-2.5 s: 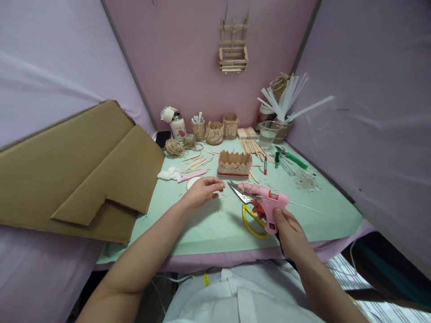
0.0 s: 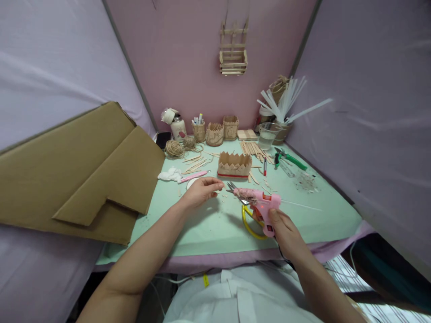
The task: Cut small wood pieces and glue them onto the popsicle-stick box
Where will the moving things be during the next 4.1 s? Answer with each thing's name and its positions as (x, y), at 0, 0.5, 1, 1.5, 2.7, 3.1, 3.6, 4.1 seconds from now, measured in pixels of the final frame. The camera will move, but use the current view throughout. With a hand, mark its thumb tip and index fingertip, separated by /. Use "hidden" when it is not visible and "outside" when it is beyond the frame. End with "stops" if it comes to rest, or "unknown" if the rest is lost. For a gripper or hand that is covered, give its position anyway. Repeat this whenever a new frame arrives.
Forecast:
pink hot glue gun: (264, 204) (299, 200) (299, 202) stops
small wood piece: (224, 186) (195, 162) (194, 164) (189, 164) (191, 163) (204, 173) (218, 182) (218, 184)
small wood piece: hidden hidden hidden hidden hidden (214, 175) (221, 181) (220, 183)
left hand: (224, 185)/(223, 185) (193, 162)/(193, 163) (193, 163)/(193, 163) (188, 161)/(188, 162) (188, 161)/(188, 162) (205, 171)/(205, 172) (219, 181)/(217, 183) (218, 183)/(218, 186)
right hand: (268, 208)/(253, 215) (296, 202)/(302, 203) (250, 183)/(249, 183) (202, 189)/(203, 192) (201, 186)/(200, 187) (215, 175)/(213, 173) (221, 180)/(222, 179) (222, 182)/(220, 183)

